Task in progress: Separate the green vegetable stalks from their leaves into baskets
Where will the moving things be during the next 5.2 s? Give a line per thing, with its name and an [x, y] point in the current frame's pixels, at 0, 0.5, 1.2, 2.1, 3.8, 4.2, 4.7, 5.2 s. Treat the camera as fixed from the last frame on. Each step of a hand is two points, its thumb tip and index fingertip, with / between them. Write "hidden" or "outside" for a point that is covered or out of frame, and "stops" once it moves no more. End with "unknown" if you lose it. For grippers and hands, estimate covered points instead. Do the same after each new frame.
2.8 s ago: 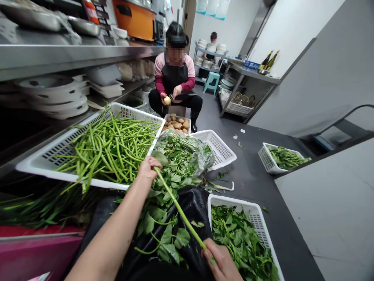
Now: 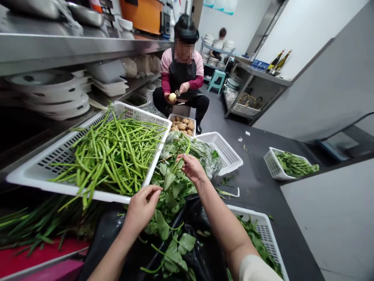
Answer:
green vegetable stalk: [177, 162] [174, 222] [179, 214] [182, 211] [212, 201] [187, 215] [127, 131] hidden
left hand: [162, 195]/[164, 194] [175, 191]/[169, 195] [170, 185]/[170, 191] [181, 195]/[178, 201] [186, 190]/[179, 184] [191, 202]/[190, 205] [131, 149]/[130, 154] [145, 174]/[144, 170]
right hand: [181, 154]/[179, 157] [188, 177]/[187, 178] [182, 224]/[184, 224] [183, 224]/[185, 230] [227, 227]/[224, 240] [190, 239]/[192, 248] [176, 190]/[178, 189] unknown

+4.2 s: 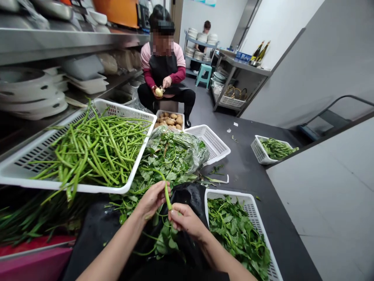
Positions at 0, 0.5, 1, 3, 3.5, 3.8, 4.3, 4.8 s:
green vegetable stalk: [167, 194] [102, 121] hidden hidden hidden hidden hidden hidden
thick curved green stalk: hidden hidden [167, 143] [156, 167] [167, 163] [160, 161] [157, 161] [175, 169]
left hand: [171, 183]/[170, 186] [107, 137]/[107, 142] [125, 161]/[126, 158] [141, 133]/[142, 134] unknown
right hand: [168, 212]/[172, 221] [162, 178]/[165, 177] unknown

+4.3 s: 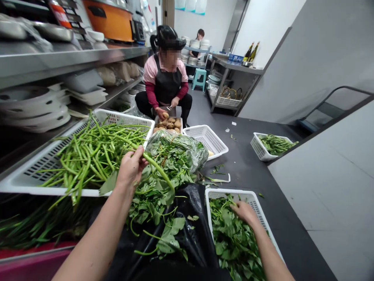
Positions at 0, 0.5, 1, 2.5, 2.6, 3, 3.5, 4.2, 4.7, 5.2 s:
thick curved green stalk: [153, 162] [171, 168] [183, 178] [177, 196] [189, 194] [188, 176] [171, 169] [139, 132] stops
leafy green vegetable stalk: hidden hidden hidden hidden hidden hidden hidden hidden [162, 174] [178, 166]
left hand: [143, 147]/[141, 152] [180, 175]/[177, 182] [177, 185]/[176, 186] unknown
right hand: [229, 195]/[235, 201] [176, 182]/[176, 190] [182, 180]/[181, 187] [195, 223]/[198, 239] [210, 222]/[209, 238] [202, 200]/[202, 213] [179, 192]/[182, 205] [178, 169]/[182, 171] [160, 183]/[162, 180] [180, 171]/[179, 175]

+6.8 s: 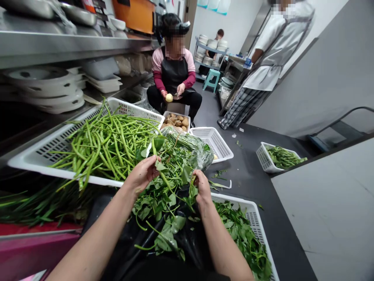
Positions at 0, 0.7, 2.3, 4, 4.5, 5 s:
leafy green vegetable stalk: [162, 175] [167, 162] [193, 188] [167, 191] hidden hidden
left hand: [159, 156]/[160, 159] [178, 168]/[177, 170] [171, 170]/[168, 167] [162, 197]/[163, 201] [110, 180]/[113, 181] [121, 170]/[123, 169]
right hand: [193, 168]/[192, 176] [188, 172]/[191, 179] [210, 205]/[210, 220] [162, 184]/[161, 193] [182, 162]/[184, 166] [178, 163]/[179, 164]

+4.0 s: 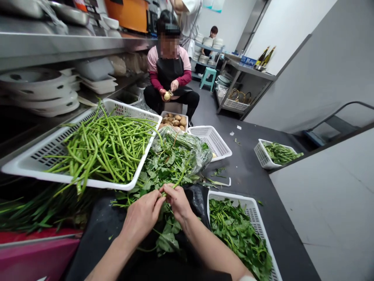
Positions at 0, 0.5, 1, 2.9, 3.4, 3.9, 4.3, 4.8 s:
leafy green vegetable stalk: hidden hidden hidden [168, 164] [172, 168] [178, 173] [173, 188] [165, 192]
left hand: [162, 199]/[163, 203] [109, 183]/[112, 184] [119, 173]/[121, 172] unknown
right hand: [161, 186]/[160, 195] [181, 163]/[183, 166] [177, 164]/[178, 165] [171, 186]/[179, 188] unknown

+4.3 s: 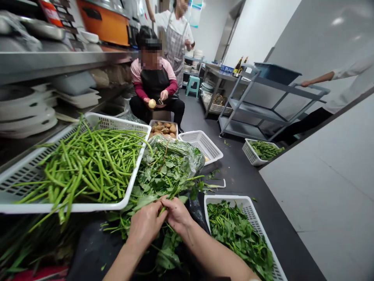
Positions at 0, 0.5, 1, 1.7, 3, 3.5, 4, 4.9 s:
leafy green vegetable stalk: [169, 199] [162, 205] hidden hidden hidden hidden hidden hidden
leafy green vegetable stalk: hidden hidden hidden [168, 169] [160, 182] [153, 186] [143, 179] [154, 193]
left hand: [163, 208]/[163, 211] [144, 225]/[146, 237] [100, 167]/[74, 161] [122, 157]/[123, 158] [154, 175]/[154, 177] [157, 182]/[158, 183] [151, 187]/[151, 192] [156, 182]/[161, 182]
right hand: [160, 197]/[160, 202] [177, 161]/[177, 169] [172, 174]/[178, 176] [164, 176]/[166, 178] [172, 186]/[175, 192] [161, 201]/[162, 204] [167, 187]/[174, 193] [207, 202]/[204, 193]

